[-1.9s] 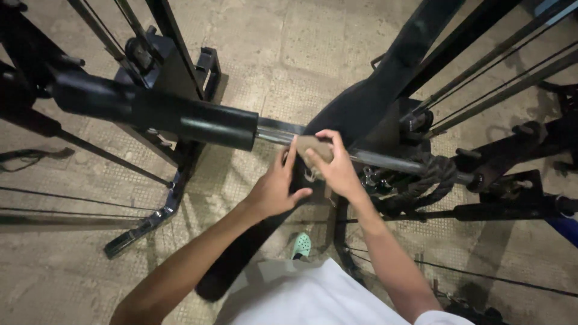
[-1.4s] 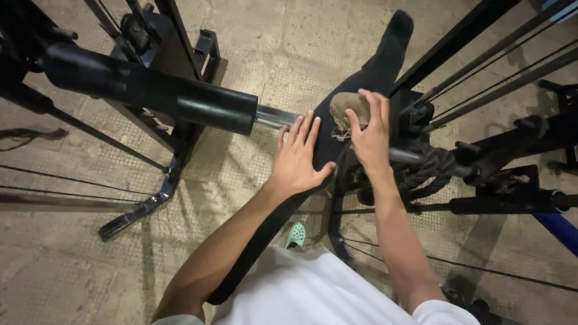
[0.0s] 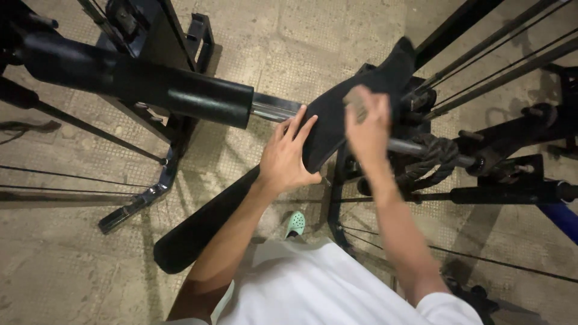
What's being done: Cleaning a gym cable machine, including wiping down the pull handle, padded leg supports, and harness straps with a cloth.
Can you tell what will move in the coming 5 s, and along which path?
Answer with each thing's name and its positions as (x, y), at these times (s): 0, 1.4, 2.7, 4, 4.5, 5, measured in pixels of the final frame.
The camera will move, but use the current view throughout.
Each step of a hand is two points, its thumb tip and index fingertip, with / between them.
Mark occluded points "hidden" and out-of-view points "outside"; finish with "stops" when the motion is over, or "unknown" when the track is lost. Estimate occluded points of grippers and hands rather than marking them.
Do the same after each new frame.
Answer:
beige cleaning cloth: (358, 105) (372, 118) (354, 111) (374, 98) (316, 118) (345, 134)
long black padded harness belt: (296, 155) (300, 138) (287, 148) (288, 144) (295, 137) (294, 142)
left hand: (316, 176)/(314, 116) (326, 154)/(329, 90) (314, 169)/(298, 107) (315, 164)/(284, 90) (316, 166)/(290, 91) (314, 168)/(298, 98)
right hand: (350, 107)/(358, 89) (364, 119)/(379, 104) (344, 111)/(357, 97) (367, 95)/(377, 86) (309, 125)/(315, 104) (336, 133)/(346, 121)

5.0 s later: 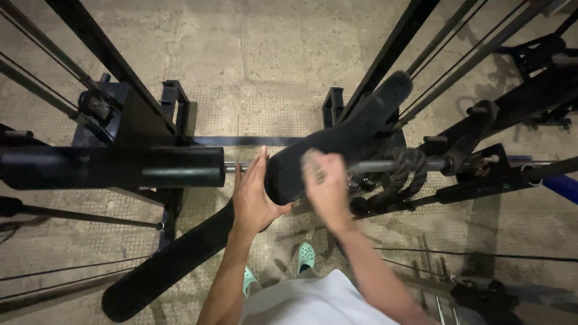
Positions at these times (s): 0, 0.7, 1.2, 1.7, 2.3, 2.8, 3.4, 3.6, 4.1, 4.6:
beige cleaning cloth: (313, 166) (331, 164) (334, 154) (295, 170) (302, 169) (295, 178) (310, 162) (305, 167) (300, 165) (297, 188)
long black padded harness belt: (267, 185) (266, 188) (263, 184) (256, 192) (255, 197) (253, 197) (249, 196) stops
left hand: (293, 205)/(261, 146) (291, 205)/(268, 153) (287, 202)/(268, 151) (298, 204)/(277, 146) (292, 204)/(288, 151) (293, 210)/(291, 157) (292, 213)/(295, 154) stops
right hand: (306, 167)/(312, 154) (325, 163)/(332, 151) (329, 156)/(335, 140) (288, 175)/(292, 156) (295, 173)/(300, 154) (287, 181)/(291, 162) (302, 160)/(310, 149) (298, 168)/(304, 153) (294, 162)/(301, 150) (294, 193)/(294, 175)

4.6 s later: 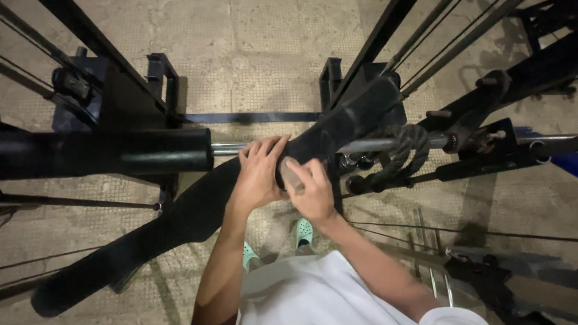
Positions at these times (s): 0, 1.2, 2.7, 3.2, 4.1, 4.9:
beige cleaning cloth: (292, 174) (371, 141) (314, 137) (317, 110) (320, 111) (311, 117)
long black padded harness belt: (240, 182) (250, 181) (304, 169) stops
left hand: (287, 196)/(287, 134) (275, 209)/(283, 144) (303, 126)/(300, 124) (301, 126)/(298, 123) (305, 142)/(306, 114) (304, 141)/(302, 124)
right hand: (289, 179)/(288, 161) (367, 134)/(373, 128) (308, 142)/(320, 125) (310, 116)/(320, 95) (314, 110)/(324, 98) (302, 117)/(310, 101)

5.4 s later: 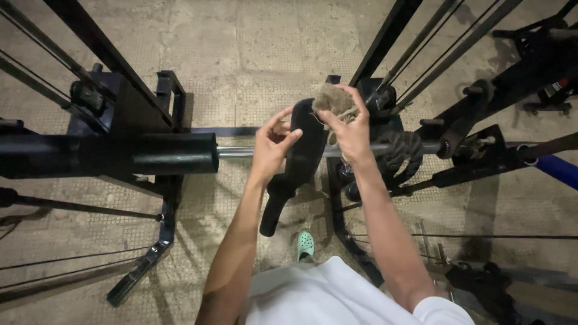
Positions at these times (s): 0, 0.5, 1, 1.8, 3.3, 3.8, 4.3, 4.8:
beige cleaning cloth: (333, 103) (343, 90) (308, 133) (327, 89) (311, 117) (307, 110) (307, 146) (314, 108)
long black padded harness belt: (301, 161) (306, 161) (305, 165) (301, 161) (296, 158) (299, 167) (295, 173) (300, 170)
left hand: (300, 132)/(295, 108) (315, 147)/(310, 126) (307, 150)/(307, 134) (305, 143)/(302, 121) (303, 148)/(298, 120) (309, 153)/(302, 119) (304, 152)/(305, 126) (311, 158)/(309, 130)
right hand: (319, 112)/(332, 89) (332, 94)/(353, 77) (314, 142)/(307, 120) (318, 92)/(332, 80) (305, 119)/(316, 106) (309, 118)/(308, 99) (308, 154)/(306, 136) (305, 110)/(311, 96)

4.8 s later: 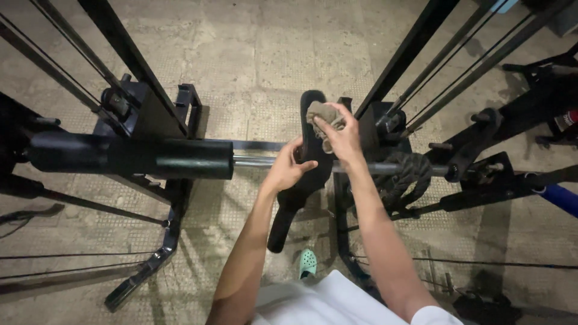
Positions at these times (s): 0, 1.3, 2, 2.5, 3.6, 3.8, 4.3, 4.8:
beige cleaning cloth: (324, 118) (345, 120) (300, 160) (299, 170) (309, 211) (318, 202) (350, 161) (349, 166)
long black padded harness belt: (307, 176) (292, 194) (266, 209) (269, 206) (217, 164) (247, 165) (346, 124) (346, 131)
left hand: (319, 165)/(318, 139) (301, 188)/(298, 175) (298, 184)/(292, 182) (299, 184)/(294, 177) (163, 176)/(164, 161) (170, 184)/(177, 165) (269, 182)/(272, 184) (287, 171)/(264, 150)
right hand: (315, 120)/(322, 107) (339, 119)/(350, 110) (305, 169)/(301, 150) (297, 171)/(303, 158) (335, 182)/(323, 188) (350, 175)/(336, 174) (376, 125)/(369, 139) (367, 130)/(370, 152)

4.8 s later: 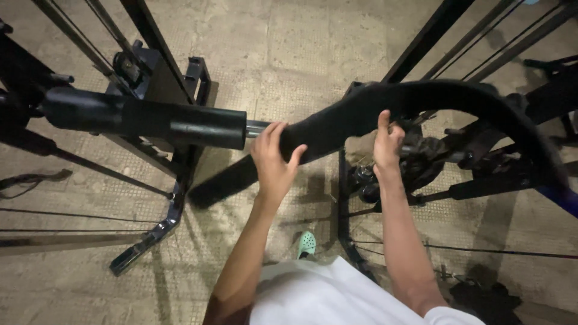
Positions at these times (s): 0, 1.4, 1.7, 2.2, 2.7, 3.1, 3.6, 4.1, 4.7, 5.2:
beige cleaning cloth: (363, 149) (361, 127) (370, 124) (362, 122) (399, 99) (340, 130) (333, 133) (345, 127) (386, 95) (356, 136)
long black padded harness belt: (366, 110) (327, 154) (325, 154) (317, 152) (302, 163) (299, 167) (326, 164) (339, 158) stops
left hand: (304, 146)/(283, 123) (343, 144)/(350, 131) (343, 149)/(347, 124) (346, 138)/(337, 129) (320, 152)/(307, 147) (300, 170)/(283, 160) (329, 165)/(319, 149) (337, 144)/(332, 125) (347, 138)/(352, 110) (343, 141)/(353, 105)
right hand: (385, 112)/(386, 136) (357, 136)/(371, 113) (366, 129)/(382, 110) (360, 128)/(376, 108) (392, 104)/(410, 92) (337, 140)/(346, 119) (331, 140)/(339, 120) (340, 127)/(351, 117) (384, 99)/(395, 88) (352, 140)/(362, 130)

